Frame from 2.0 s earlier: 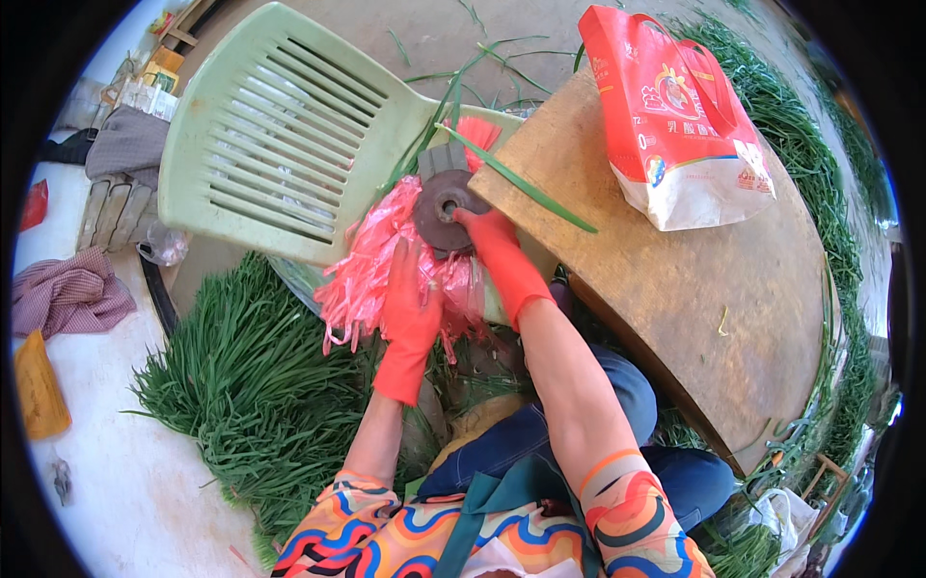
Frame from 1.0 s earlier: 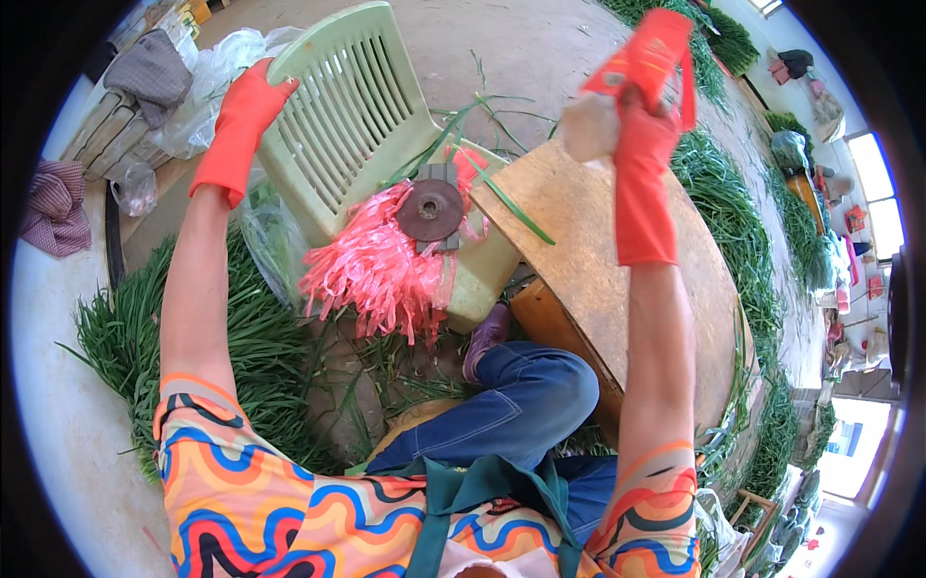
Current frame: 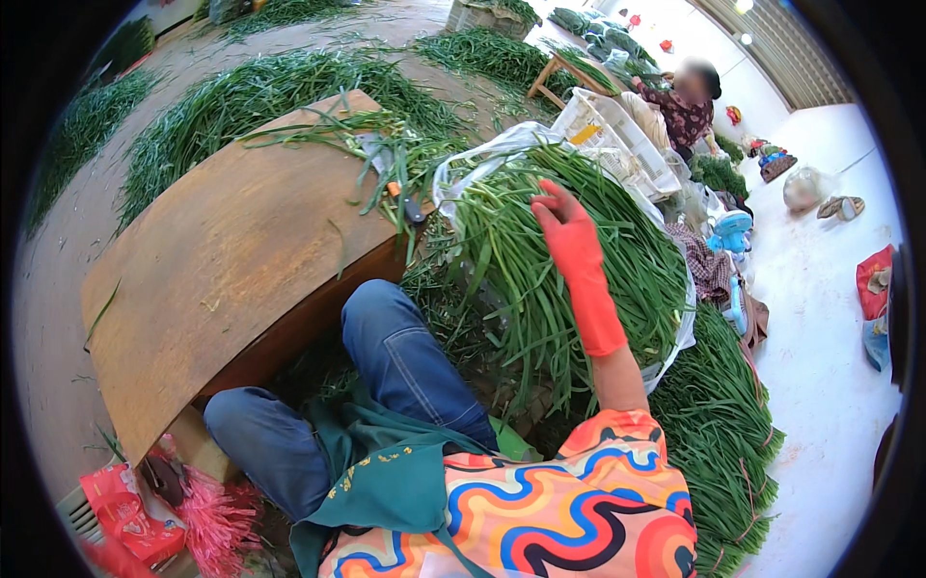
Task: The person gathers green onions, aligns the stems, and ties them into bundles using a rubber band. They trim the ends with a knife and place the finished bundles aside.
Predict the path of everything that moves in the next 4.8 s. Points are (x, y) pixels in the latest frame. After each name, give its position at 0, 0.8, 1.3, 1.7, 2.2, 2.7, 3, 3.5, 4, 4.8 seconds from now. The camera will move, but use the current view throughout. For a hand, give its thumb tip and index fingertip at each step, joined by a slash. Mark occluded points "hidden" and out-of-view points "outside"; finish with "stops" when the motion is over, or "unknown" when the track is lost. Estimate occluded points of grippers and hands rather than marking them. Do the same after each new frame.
large bunch of green onions: hidden (509, 236) (495, 232) (517, 236) (540, 233) (515, 260) (517, 249) (502, 263) (506, 354) (461, 351)
right hand: (534, 207)/(544, 185) (530, 255)/(553, 207) (505, 277)/(532, 212) (539, 248)/(559, 201) (553, 250)/(584, 199) (548, 225)/(563, 205) (570, 208)/(579, 199) (498, 212)/(514, 201) (499, 394)/(494, 315) (473, 313)/(483, 268)

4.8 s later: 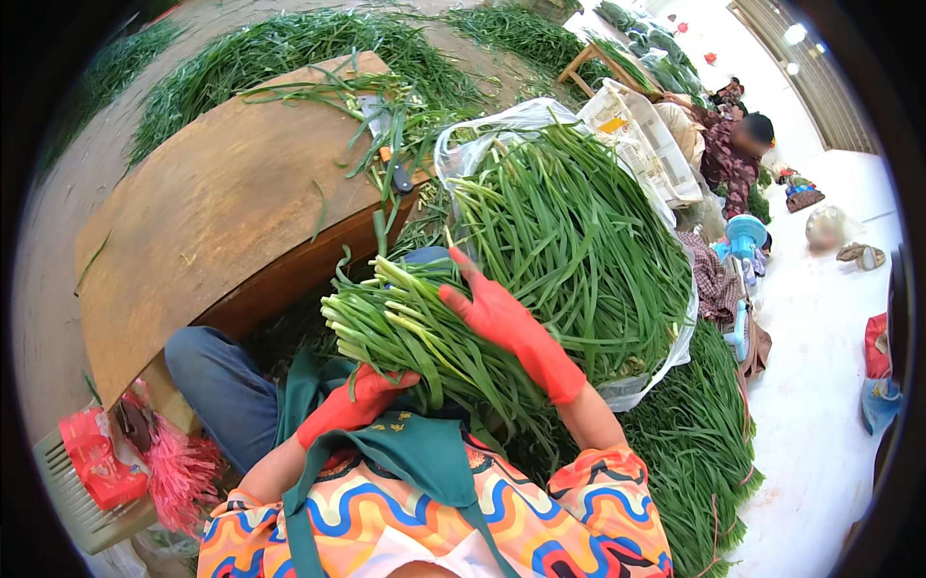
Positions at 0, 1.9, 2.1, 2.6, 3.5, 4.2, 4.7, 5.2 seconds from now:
large bunch of green onions: (427, 335) (213, 213) stops
small handful of green onions: hidden (499, 284) (500, 290) (583, 221) (478, 223) (481, 231) (545, 224) (563, 239)
left hand: (411, 372)/(428, 351) (176, 279)/(166, 239) (172, 281)/(157, 249) (227, 253)/(222, 234) (385, 238)/(388, 225) (453, 237)/(466, 224) (422, 259)/(401, 235) (402, 228)/(398, 238)
right hand: (441, 298)/(466, 249) (494, 244)/(501, 239) (498, 251)/(507, 265) (652, 128)/(648, 147) (447, 184)/(449, 171) (471, 236)/(481, 213) (520, 221)/(526, 200) (634, 228)/(629, 202)

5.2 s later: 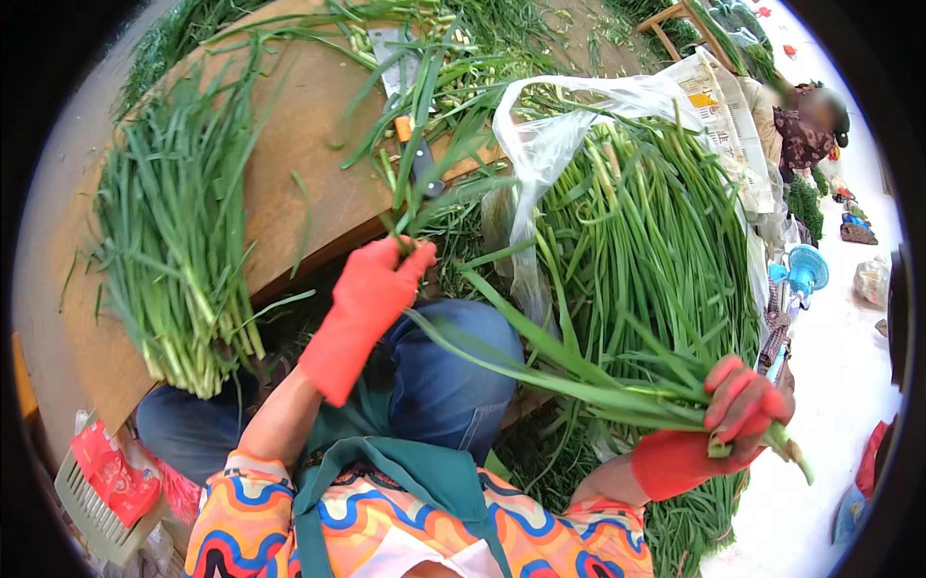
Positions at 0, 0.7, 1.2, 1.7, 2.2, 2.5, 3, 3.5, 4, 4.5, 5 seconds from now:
large bunch of green onions: (176, 231) (176, 231) (176, 231) (194, 213) (229, 325) (218, 331) (54, 283) (54, 214) (157, 252) (142, 262) (159, 262)
small handful of green onions: (658, 393) (293, 555) (217, 193) hidden hidden hidden hidden hidden hidden hidden hidden
left hand: (424, 245)/(419, 251) (117, 349)/(159, 312) (143, 314)/(136, 303) (180, 249)/(164, 239) (231, 396)/(228, 366) (166, 381)/(198, 350) (80, 370)/(46, 321) unknown
right hand: (749, 435)/(765, 400) (106, 502)/(71, 374) (232, 261)/(210, 264) (207, 231)/(248, 173) (285, 382)/(282, 335) (244, 340)/(243, 306) (65, 336)/(55, 212) unknown

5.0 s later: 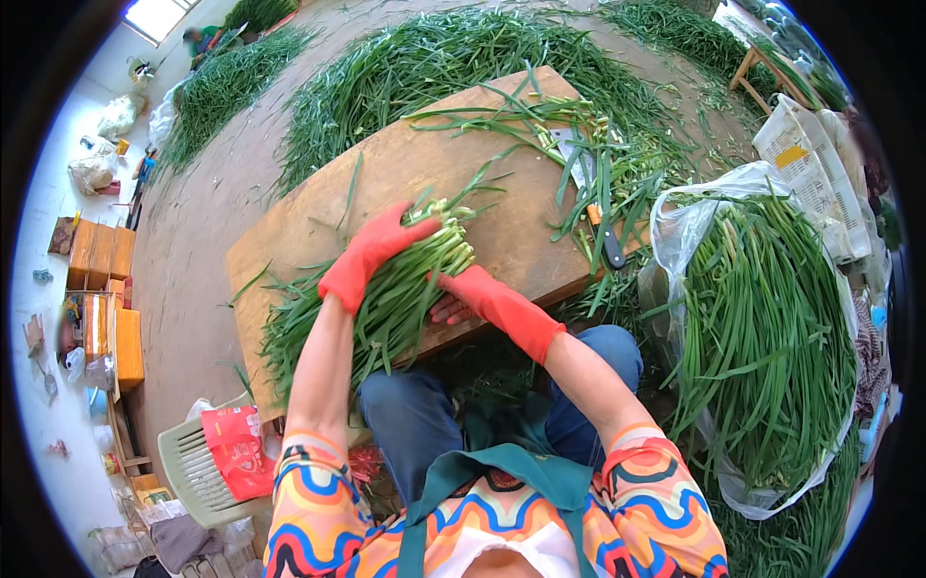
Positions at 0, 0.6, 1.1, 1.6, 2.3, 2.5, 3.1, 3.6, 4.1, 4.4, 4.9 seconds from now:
large bunch of green onions: (376, 289) (369, 297) (362, 300) (357, 307) (360, 302) (364, 297) (359, 307) (409, 252) (405, 262) (407, 271) (333, 205)
cleaver with black and orange handle: (587, 195) (581, 182) (503, 218) (458, 254) (628, 135) (503, 148) (572, 150) stops
left hand: (439, 238)/(410, 202) (451, 279)/(419, 218) (453, 273)/(424, 228) (450, 271)/(427, 234) (453, 280)/(424, 222) (446, 285)/(416, 225) (432, 342)/(379, 273) (377, 283)/(395, 243) (326, 264)/(336, 263) (383, 230)/(386, 220) (333, 200)/(317, 156)
right hand: (426, 270)/(428, 288) (588, 214)/(610, 183) (532, 263)/(546, 236) (507, 302)/(516, 283) (612, 162)/(621, 157) (520, 173)/(528, 169) (369, 213)/(385, 181) (476, 254)/(512, 253) (478, 174)/(499, 205) (379, 214)/(396, 219) (304, 211)/(297, 151)

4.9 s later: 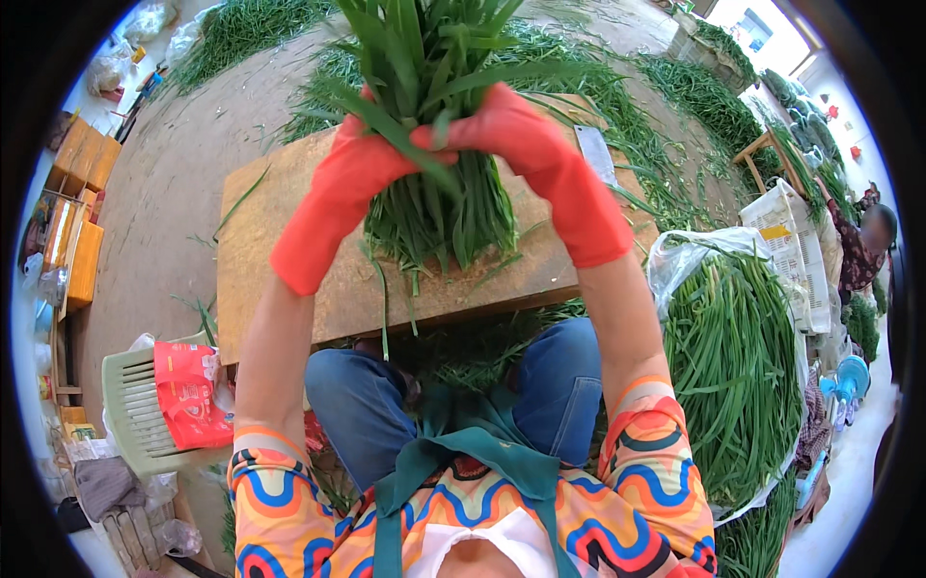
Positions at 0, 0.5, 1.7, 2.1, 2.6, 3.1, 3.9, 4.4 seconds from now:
large bunch of green onions: (434, 144) (435, 129) (422, 166) (444, 167) (438, 184) (377, 444) (291, 446) (289, 460)
left hand: (439, 139)/(427, 97) (444, 124)/(443, 105) (426, 132)/(412, 111) (426, 140)/(411, 118) (451, 183)/(446, 123) (319, 475)/(309, 427) (203, 487)/(198, 467) (200, 524)/(194, 500)
right hand: (418, 136)/(418, 83) (412, 118)/(433, 75) (377, 146)/(403, 61) (402, 133)/(413, 91) (404, 147)/(417, 107) (309, 502)/(293, 452) (402, 372)/(399, 350) (458, 363)/(456, 355)

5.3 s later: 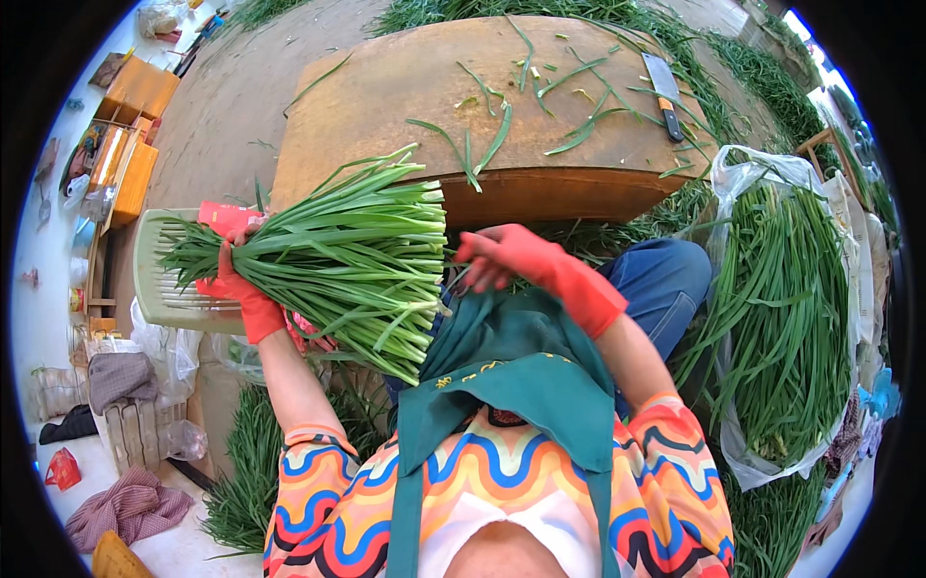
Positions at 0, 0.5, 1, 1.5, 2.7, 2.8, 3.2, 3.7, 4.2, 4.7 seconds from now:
large bunch of green onions: (326, 260) (320, 260) (317, 264) (336, 268) (341, 234) (340, 233) (335, 246) (342, 248) (347, 251) (350, 255)
left hand: (220, 247)/(231, 243) (220, 247)/(230, 242) (217, 246)/(230, 240) (252, 267)/(267, 249) (259, 271)/(268, 255) (258, 270)/(267, 255) (240, 269)/(254, 246) (262, 285)/(274, 263) (269, 282)/(280, 259) (261, 283)/(271, 261)
right hand: (466, 246)/(470, 259) (449, 254)/(457, 265) (480, 243)/(482, 246) (504, 247)/(511, 250) (444, 252)/(438, 235) (448, 247)/(440, 242) (446, 266)/(469, 244) (493, 278)/(490, 253) (471, 247)/(469, 245) (464, 266)/(460, 266)

